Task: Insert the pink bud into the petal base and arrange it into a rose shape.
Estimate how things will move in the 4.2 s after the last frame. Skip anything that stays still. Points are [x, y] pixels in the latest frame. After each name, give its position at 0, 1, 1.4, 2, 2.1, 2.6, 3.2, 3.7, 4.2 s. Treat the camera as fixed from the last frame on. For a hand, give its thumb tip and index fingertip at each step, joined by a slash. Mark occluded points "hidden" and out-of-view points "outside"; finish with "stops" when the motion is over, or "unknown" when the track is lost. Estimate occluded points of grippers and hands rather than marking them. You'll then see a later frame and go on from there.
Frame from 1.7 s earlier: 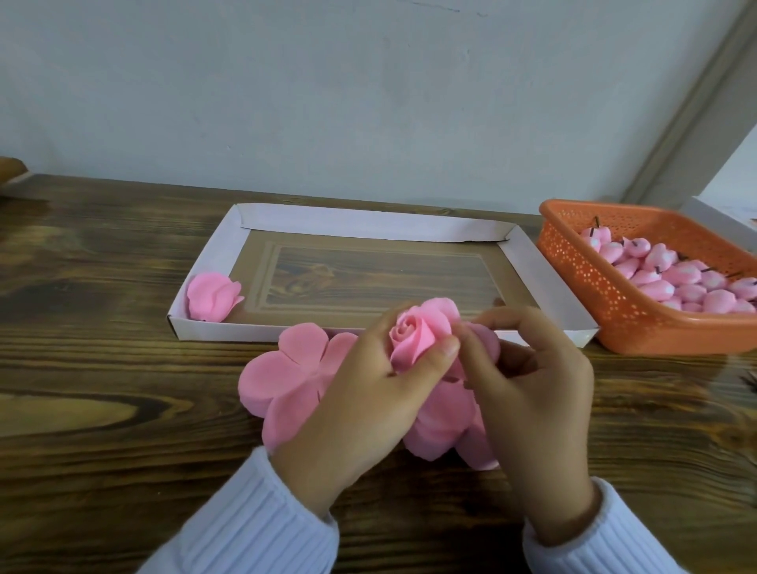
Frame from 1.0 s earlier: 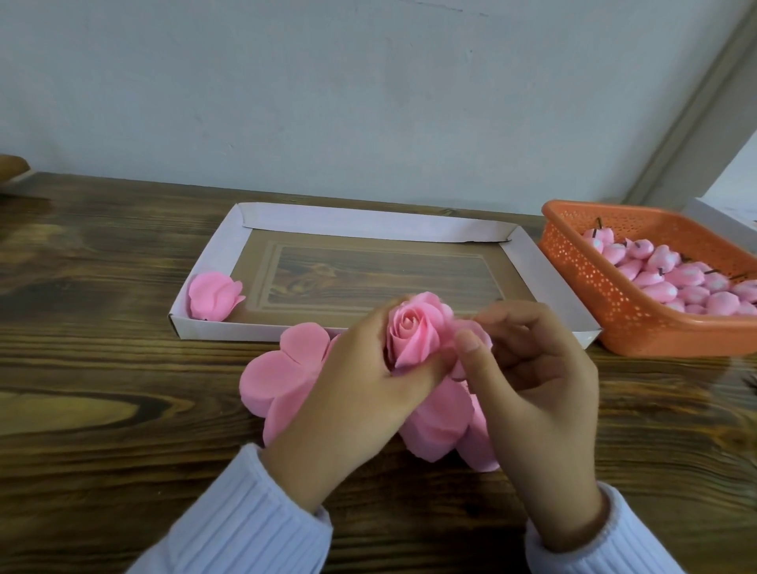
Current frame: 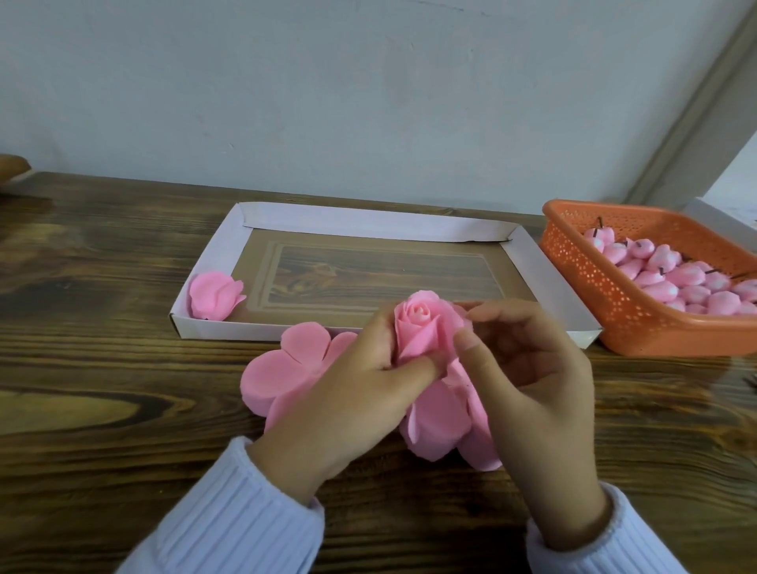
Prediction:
pink foam rose: [427, 329] [370, 307] [401, 318] [428, 336] [429, 334] [380, 297] [430, 327] [434, 325] [408, 347]
left hand: [464, 349]/[456, 312] [401, 298]/[410, 292] [436, 308]/[431, 310] [455, 363]/[470, 335] [454, 352]/[464, 340] [415, 340]/[415, 295] [446, 360]/[453, 317] [427, 384]/[475, 311] [442, 397]/[477, 329]
right hand: [450, 328]/[464, 315] [417, 365]/[416, 359] [445, 344]/[440, 347] [462, 324]/[465, 326] [476, 320]/[474, 317] [418, 353]/[435, 325] [434, 341]/[467, 303] [434, 338]/[437, 323] [430, 356]/[419, 342]

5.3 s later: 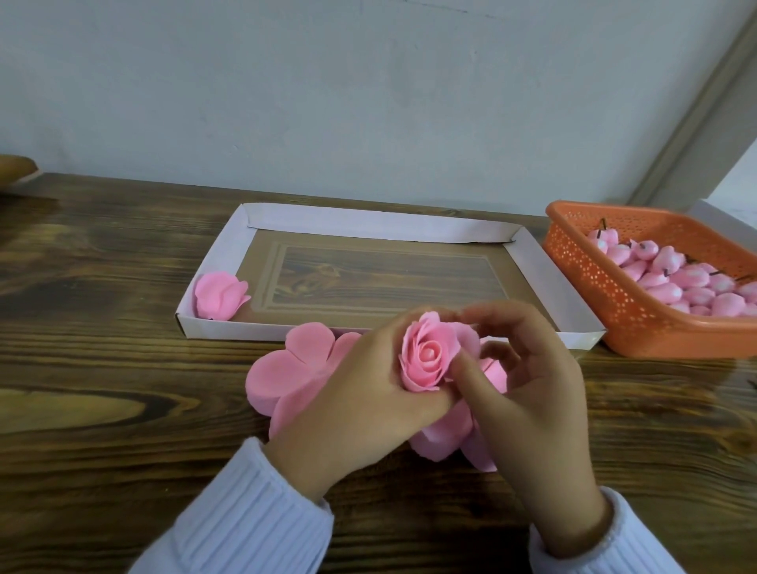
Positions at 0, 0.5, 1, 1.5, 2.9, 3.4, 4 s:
pink foam rose: [431, 352] [424, 352] [415, 335] [379, 310] [423, 329] [399, 318] [399, 334]
left hand: [469, 386]/[469, 364] [462, 378]/[476, 349] [451, 342]/[452, 345] [427, 303]/[417, 305] [484, 342]/[459, 330] [463, 346]/[437, 325] [475, 351]/[463, 333]
right hand: [446, 347]/[456, 316] [443, 347]/[438, 332] [478, 327]/[483, 288] [425, 361]/[421, 366] [460, 333]/[433, 328] [425, 351]/[409, 375] [423, 365]/[390, 355]

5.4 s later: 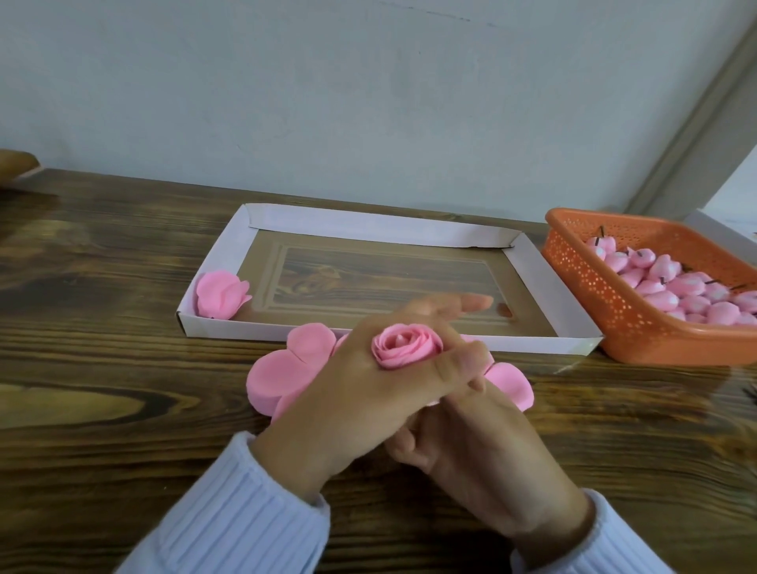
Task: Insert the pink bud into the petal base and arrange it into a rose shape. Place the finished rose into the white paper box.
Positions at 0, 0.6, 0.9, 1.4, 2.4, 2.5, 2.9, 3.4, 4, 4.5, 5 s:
pink foam rose: [407, 347] [404, 347] [447, 338] [487, 349] [275, 297] [263, 296] [251, 299] stops
left hand: [492, 357]/[488, 359] [493, 362]/[471, 385] [498, 357]/[512, 346] [474, 345]/[506, 325] [274, 274]/[274, 290] [252, 276]/[250, 301] [263, 276]/[238, 295] [242, 185]/[225, 169] [399, 337]/[400, 313] [427, 356]/[420, 357] [424, 365]/[418, 360]
right hand: [417, 354]/[376, 365] [416, 369]/[381, 342] [432, 349]/[398, 351] [445, 338]/[420, 386] [444, 359]/[408, 356] [446, 358]/[408, 358] [442, 359]/[405, 358] [447, 359]/[409, 359] [487, 353]/[448, 365] [666, 274]/[677, 280] [639, 305]/[649, 303]

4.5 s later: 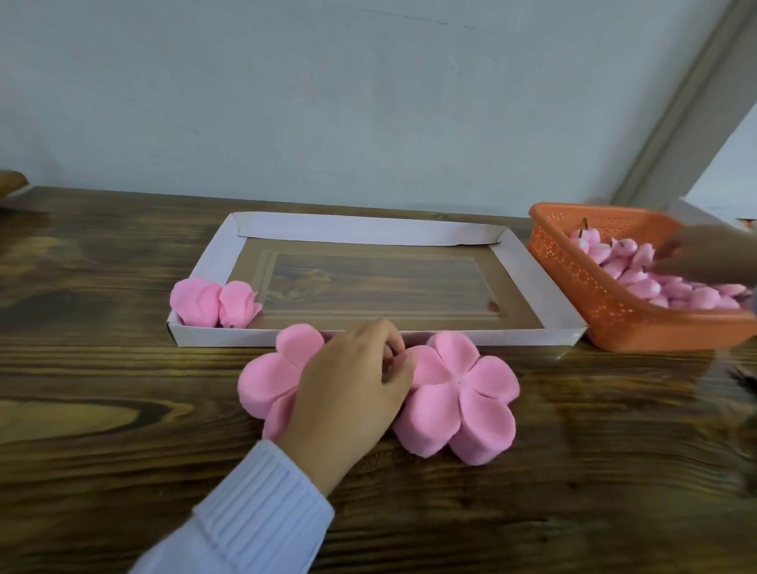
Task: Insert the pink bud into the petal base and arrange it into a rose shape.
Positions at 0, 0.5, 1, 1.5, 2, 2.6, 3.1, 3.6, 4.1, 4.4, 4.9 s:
pink bud with wire stem: hidden [639, 290] [645, 196] [520, 280] [513, 285] stops
left hand: [414, 353]/[407, 354] [412, 362]/[405, 358] [408, 355]/[415, 354] [395, 353]/[419, 338] [399, 348]/[423, 341] [429, 356]/[434, 356] [409, 356]/[421, 347] [417, 368]/[434, 352] [420, 369]/[428, 342] [424, 365]/[435, 345] [414, 376]/[427, 356]
right hand: [647, 262]/[659, 268] [623, 295]/[633, 292] [638, 189]/[657, 196] [524, 278]/[502, 274] [520, 287]/[494, 284] [518, 291]/[487, 288] stops

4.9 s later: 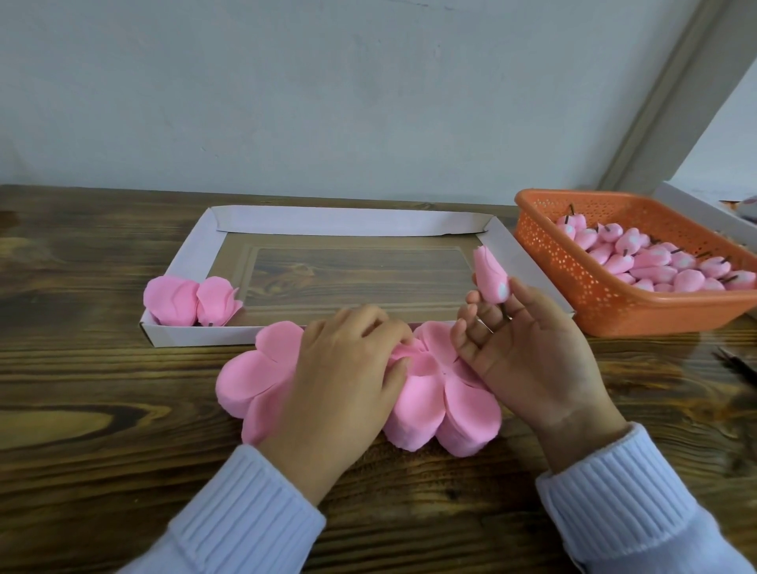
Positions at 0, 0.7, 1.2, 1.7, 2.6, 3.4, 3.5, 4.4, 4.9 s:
pink bud with wire stem: [491, 275] [490, 275] [489, 275] [490, 275] [511, 258] [443, 298] [438, 303] [443, 314] [428, 323]
pink five-petal base: [442, 372] [442, 371] [442, 370] [442, 369] [401, 325] [408, 331] [408, 336] [405, 341] [414, 336]
left hand: [398, 369]/[412, 348] [383, 364]/[397, 345] [394, 357]/[422, 336] [388, 361]/[406, 356] [347, 289]/[388, 294] [405, 328]/[436, 312] [410, 327]/[439, 310] [395, 328]/[425, 317] [399, 312]/[438, 310]
right hand: [505, 277]/[470, 276] [503, 279]/[471, 276] [502, 279]/[471, 277] [502, 279]/[471, 277] [523, 275]/[498, 258] [439, 325]/[431, 295] [435, 331]/[429, 297] [418, 335]/[428, 302] [410, 343]/[423, 314]

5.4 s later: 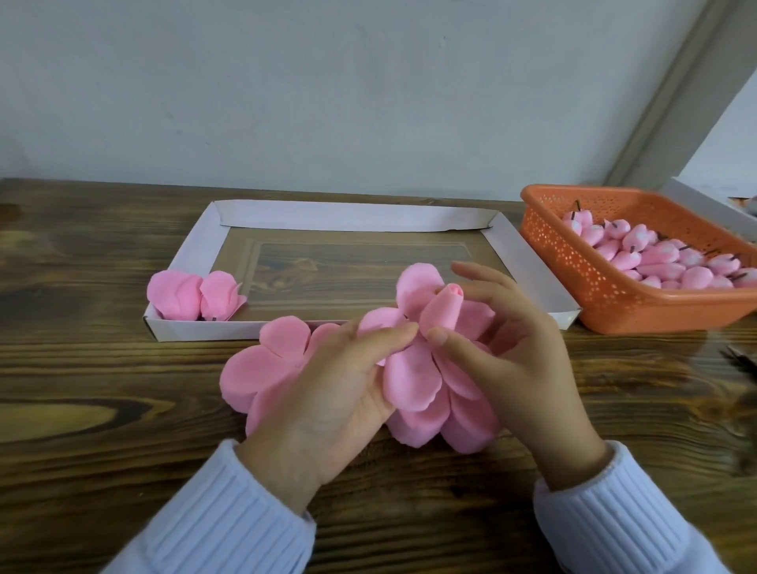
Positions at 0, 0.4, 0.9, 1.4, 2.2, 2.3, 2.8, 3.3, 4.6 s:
pink bud with wire stem: [441, 311] [426, 326] [394, 334] [387, 324] [408, 338] [411, 342] [418, 358] [409, 346] [423, 337]
pink five-petal base: [426, 338] [427, 356] [425, 356] [418, 361] [427, 371] [431, 374] [438, 374] [427, 370] [424, 355]
left hand: [426, 324]/[449, 312] [437, 346]/[428, 327] [426, 338]/[436, 336] [425, 332]/[426, 330] [450, 343]/[448, 349] [448, 352]/[447, 349] [454, 378]/[444, 371] [433, 358]/[445, 358] [445, 350]/[459, 352]
right hand: [423, 334]/[431, 293] [411, 341]/[429, 274] [439, 322]/[451, 293] [441, 320]/[452, 311] [435, 324]/[442, 323] [433, 329]/[439, 330] [440, 323]/[452, 323] [433, 327]/[451, 306] [432, 328]/[452, 285]

